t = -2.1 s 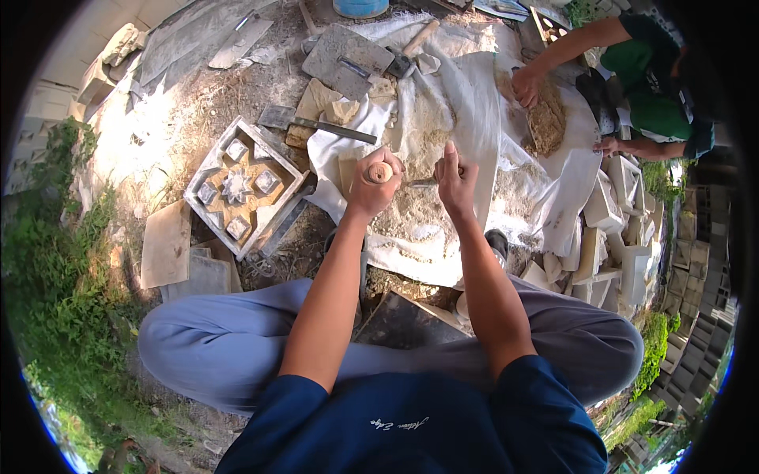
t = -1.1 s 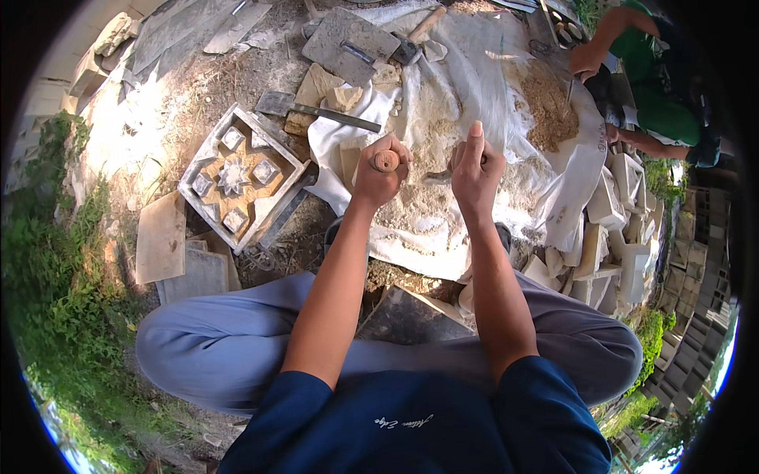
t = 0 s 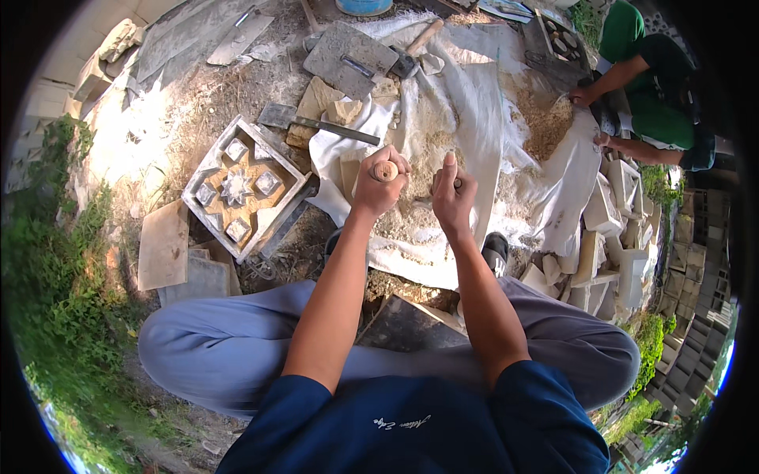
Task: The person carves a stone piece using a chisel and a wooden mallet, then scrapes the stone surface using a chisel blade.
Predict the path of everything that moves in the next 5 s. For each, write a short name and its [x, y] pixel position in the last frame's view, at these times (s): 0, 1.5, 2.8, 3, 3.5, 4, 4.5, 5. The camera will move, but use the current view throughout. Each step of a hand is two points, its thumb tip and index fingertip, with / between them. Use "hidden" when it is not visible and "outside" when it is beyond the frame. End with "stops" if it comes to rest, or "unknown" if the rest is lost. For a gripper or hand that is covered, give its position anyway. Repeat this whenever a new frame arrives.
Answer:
wooden-handled mallet: [384, 173] [389, 171] [387, 174] [381, 174] [395, 171] [389, 172] [378, 175] [371, 194]
green-handled wide chisel: [436, 194] [444, 192] [418, 204] [411, 202] [416, 214] [419, 195] [414, 201] [448, 196]
left hand: [403, 174]/[400, 171] [408, 175]/[404, 173] [407, 177]/[403, 173] [401, 176]/[398, 174] [413, 174]/[411, 171] [407, 174]/[404, 171] [399, 177]/[395, 173] [385, 197]/[372, 193]
right hand: [448, 156]/[442, 190] [466, 161]/[459, 190] [432, 171]/[428, 199] [433, 162]/[430, 197] [428, 184]/[428, 211] [420, 172]/[419, 197] [414, 173]/[410, 197] [462, 158]/[453, 171]

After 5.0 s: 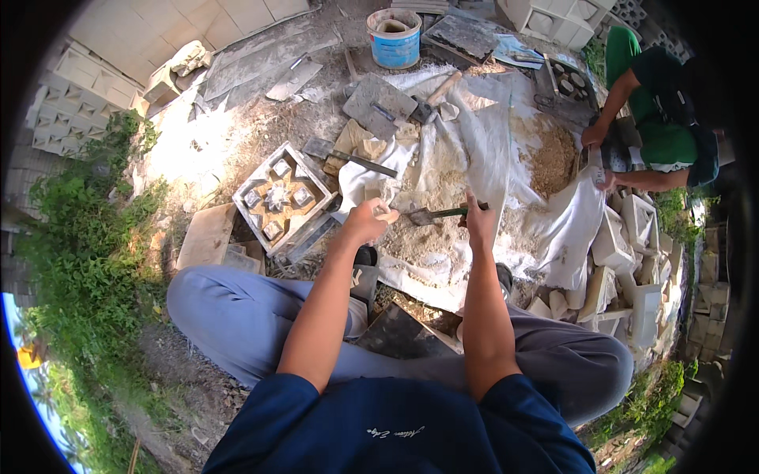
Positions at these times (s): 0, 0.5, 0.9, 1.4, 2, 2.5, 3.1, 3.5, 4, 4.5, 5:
wooden-handled mallet: [387, 216] [405, 199] [363, 176] [348, 167] [353, 175] [380, 224] [381, 230] [381, 231] [383, 232] [385, 233] [385, 238]
green-handled wide chisel: [441, 213] [456, 222] [440, 219] [440, 219] [440, 219] [440, 219] [440, 219] [440, 219] [440, 219] [446, 234] [426, 234]
angular pale stone piece: [375, 196] [375, 196] [383, 212] [379, 200] [417, 168] [457, 181] [455, 178] [458, 207] stops
left hand: [397, 219]/[388, 216] [397, 219]/[388, 211] [361, 205]/[358, 191] [348, 194]/[342, 183] [359, 207]/[351, 194] [383, 248]/[372, 234] [388, 256]/[378, 230] [386, 258]/[377, 233] [388, 259]/[383, 232] [388, 259]/[381, 234] [387, 259]/[379, 240]
right hand: [469, 193]/[462, 205] [491, 220]/[488, 221] [397, 205]/[415, 200] [405, 196]/[405, 203] [445, 171]/[441, 177] [472, 183]/[460, 185] [465, 203]/[479, 179] [466, 214]/[475, 198] [467, 221]/[480, 204] [467, 256]/[473, 247] [427, 246]/[435, 267]

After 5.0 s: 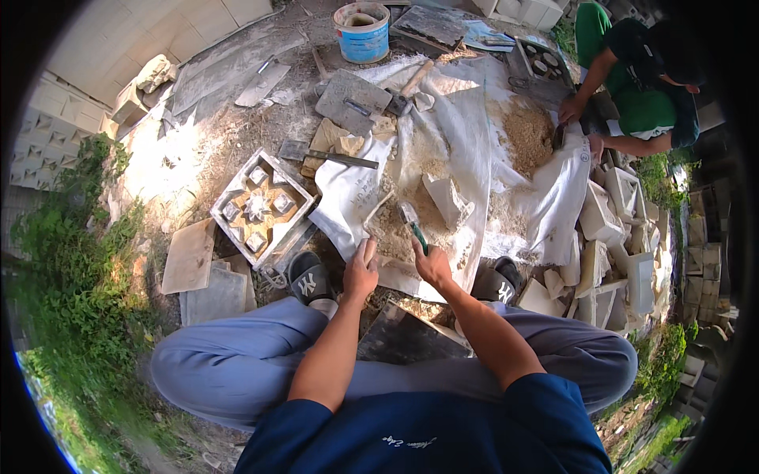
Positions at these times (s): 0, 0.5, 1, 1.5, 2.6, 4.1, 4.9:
green-handled wide chisel: [415, 228] [393, 214] [399, 225] [399, 228] [399, 213] [396, 205] [392, 220]
left hand: [376, 258]/[365, 238] [387, 266]/[376, 244] [393, 260]/[385, 241] [393, 260]/[383, 239] [396, 257]/[385, 243] [385, 256]/[377, 241] [385, 254]/[371, 241]
right hand: [415, 239]/[425, 260] [412, 228]/[422, 253] [414, 235]/[425, 260] [415, 237]/[428, 260] [417, 228]/[425, 247] [417, 228]/[418, 219] [416, 243]/[409, 224]

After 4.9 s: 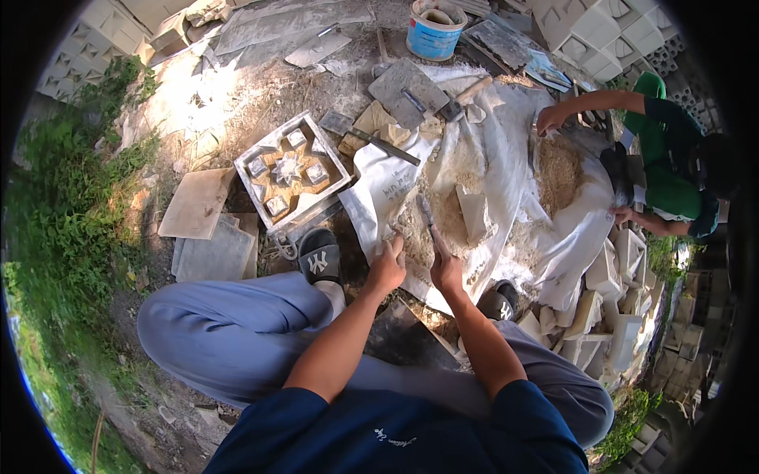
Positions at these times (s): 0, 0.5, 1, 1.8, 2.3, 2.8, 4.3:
green-handled wide chisel: [431, 223] [451, 223] [448, 228] [440, 226] [425, 235] [425, 231] [446, 222]
right hand: [437, 249]/[435, 229] [455, 247]/[466, 236] [452, 251]/[453, 238] [446, 250]/[447, 229] [437, 259]/[434, 238] [436, 254]/[435, 235] [445, 248]/[445, 229]

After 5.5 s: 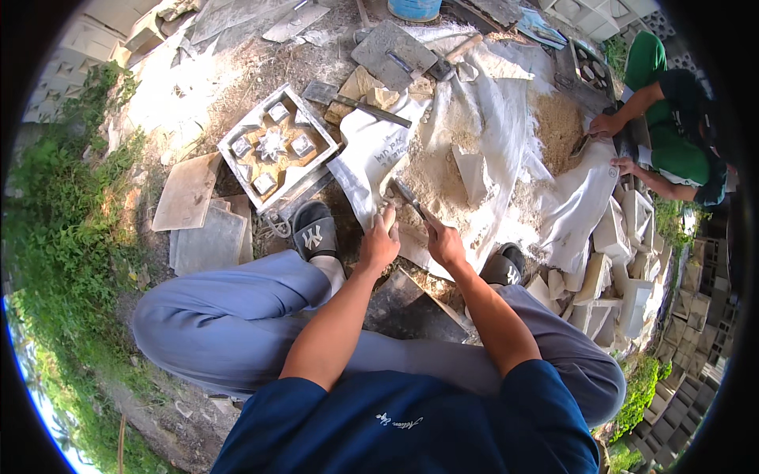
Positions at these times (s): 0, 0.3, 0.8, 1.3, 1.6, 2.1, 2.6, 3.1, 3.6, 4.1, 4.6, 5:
wooden-handled mallet: [388, 206] [376, 219] [383, 203] [382, 198] [384, 195] [391, 203] stops
green-handled wide chisel: [414, 204] [399, 217] [417, 198] [406, 193] [413, 197] [423, 197] [422, 182] [428, 179] [421, 194] [420, 183] [420, 192] [413, 197]
right hand: [429, 227]/[423, 206] [427, 237]/[417, 218] [432, 218]/[427, 200] [414, 215]/[414, 197] [419, 220]/[420, 202] [428, 219]/[430, 203] [429, 213]/[430, 194] [430, 207]/[434, 189] [427, 213]/[428, 195] [425, 213]/[426, 194] [427, 215]/[426, 196] [423, 220]/[422, 201]

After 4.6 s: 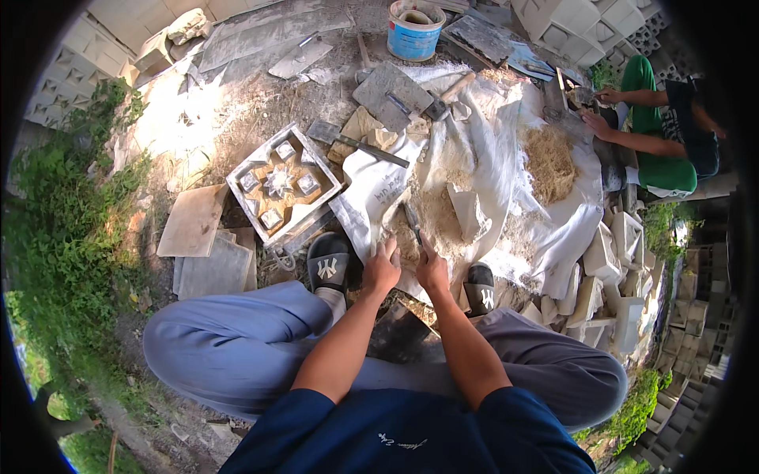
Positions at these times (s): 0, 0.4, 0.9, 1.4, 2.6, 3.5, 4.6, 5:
green-handled wide chisel: [415, 228] [409, 232] [417, 216] [416, 224] [428, 221] [422, 209] [427, 219] [441, 223]
right hand: [422, 249]/[421, 231] [419, 254]/[417, 236] [423, 249]/[423, 230] [421, 244]/[422, 229] [432, 241]/[434, 223] [434, 226]/[431, 209] [434, 240]/[437, 228] [441, 238]/[446, 228]

